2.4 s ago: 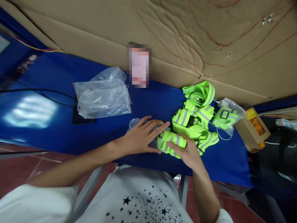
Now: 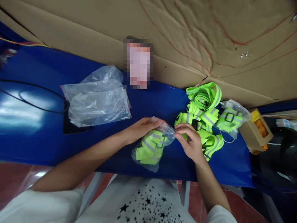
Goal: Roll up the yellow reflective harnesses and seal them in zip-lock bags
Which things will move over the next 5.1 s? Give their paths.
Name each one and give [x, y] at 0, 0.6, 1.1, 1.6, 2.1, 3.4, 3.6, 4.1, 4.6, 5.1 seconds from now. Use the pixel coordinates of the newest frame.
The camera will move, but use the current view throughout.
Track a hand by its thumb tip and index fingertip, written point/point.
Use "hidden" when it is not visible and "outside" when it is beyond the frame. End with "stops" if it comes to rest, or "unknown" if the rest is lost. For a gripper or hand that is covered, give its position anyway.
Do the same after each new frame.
yellow reflective harness: [150, 147] [150, 145] [151, 146] [151, 145] [154, 150] [156, 151] [156, 153] [155, 157] [153, 161] [155, 156]
clear zip-lock bag: [153, 144] [154, 139] [155, 139] [155, 138] [158, 143] [158, 145] [158, 148] [157, 151] [155, 156] [157, 153]
left hand: [164, 121]/[166, 123] [161, 119]/[167, 121] [163, 124]/[167, 126] [163, 124]/[167, 125] [166, 127]/[170, 128] [162, 124]/[166, 129] [164, 130]/[166, 132] [166, 135]/[165, 134] [166, 141]/[165, 139] [163, 138]/[168, 139]
right hand: [176, 134]/[176, 135] [178, 135]/[181, 129] [178, 135]/[181, 140] [177, 135]/[180, 137] [177, 135]/[179, 139] [176, 137]/[175, 135] [173, 138]/[173, 136] [171, 139]/[170, 138] [168, 142]/[168, 142] [169, 142]/[172, 143]

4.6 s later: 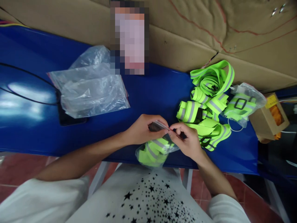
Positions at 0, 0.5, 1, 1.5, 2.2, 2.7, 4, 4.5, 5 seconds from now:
yellow reflective harness: [154, 152] [156, 147] [156, 146] [158, 145] [160, 121] [172, 94] [168, 90] stops
clear zip-lock bag: [156, 146] [158, 144] [158, 142] [160, 140] [165, 119] [175, 93] [171, 90] stops
yellow reflective harness: [213, 79] [213, 79] [213, 79] [213, 79] [213, 79] [213, 79] [213, 79] [210, 84] [193, 166]
left hand: [168, 131]/[167, 129] [164, 128]/[170, 129] [161, 123]/[167, 123] [163, 133]/[166, 123] [163, 124]/[163, 100] [165, 106]/[168, 90] [151, 143]/[159, 140] [159, 147]/[166, 143] unknown
right hand: [170, 132]/[169, 132] [171, 132]/[174, 133] [171, 133]/[175, 134] [178, 129]/[180, 132] [194, 123]/[190, 119] [171, 153]/[166, 148] [207, 83]/[219, 74] [211, 90]/[222, 75] [206, 184]/[198, 134]

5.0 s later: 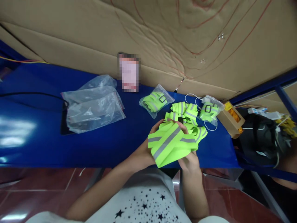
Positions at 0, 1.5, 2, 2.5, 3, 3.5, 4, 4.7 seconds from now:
yellow reflective harness: [172, 142] [204, 145] [174, 138] [177, 141] [179, 143] [177, 141] [177, 136] [182, 160]

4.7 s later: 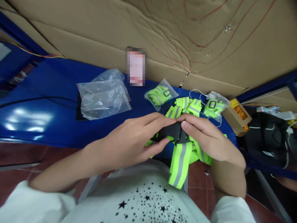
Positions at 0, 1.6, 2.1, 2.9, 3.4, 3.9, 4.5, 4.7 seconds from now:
yellow reflective harness: [182, 142] [149, 121] [154, 122] [171, 127] [173, 126] [172, 126] [175, 106] [174, 105]
right hand: [179, 125]/[171, 128] [278, 138]/[281, 132] unknown

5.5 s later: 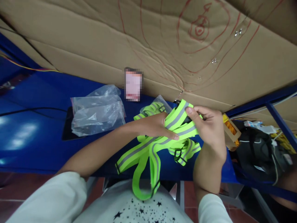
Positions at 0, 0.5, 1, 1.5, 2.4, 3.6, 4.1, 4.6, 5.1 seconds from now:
yellow reflective harness: [167, 136] [162, 134] [176, 126] [167, 126] [227, 113] [187, 124] [174, 118] [178, 116] [178, 120]
left hand: [181, 141]/[183, 132] [176, 134]/[171, 131] [181, 136]/[179, 144] [179, 133]/[179, 133] [169, 149]/[187, 131] [181, 146]/[186, 150] [176, 133]/[173, 139] [181, 137]/[185, 131] [179, 138]/[177, 138]
right hand: [185, 109]/[187, 116] [165, 123]/[168, 102] [188, 105]/[181, 109] [166, 123]/[167, 106] [241, 113]/[228, 101] [189, 116]/[189, 119] [173, 119]/[171, 102] [174, 110]/[179, 104] [185, 103]/[183, 103]

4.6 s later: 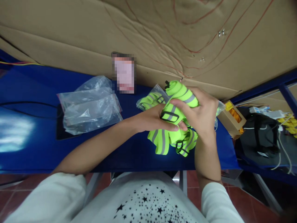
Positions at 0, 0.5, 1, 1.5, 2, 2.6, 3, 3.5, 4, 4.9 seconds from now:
yellow reflective harness: [177, 107] [176, 112] [169, 107] [174, 102] [186, 96] [179, 102] [175, 105] [172, 106] [172, 101] [170, 95]
left hand: [181, 131]/[186, 124] [178, 132]/[177, 132] [175, 122]/[175, 114] [181, 119]/[180, 108] [181, 124]/[179, 116] [179, 132]/[180, 122] [177, 125]/[173, 127] [180, 127]/[173, 129] [173, 127]/[169, 131] [174, 111]/[167, 83]
right hand: [172, 100]/[178, 93] [185, 91]/[182, 91] [160, 111]/[165, 87] [168, 101]/[173, 85] [181, 94]/[186, 80] [195, 86]/[186, 83] [191, 88]/[184, 86] [164, 117]/[170, 87] [167, 104]/[173, 96] [187, 82]/[165, 88]

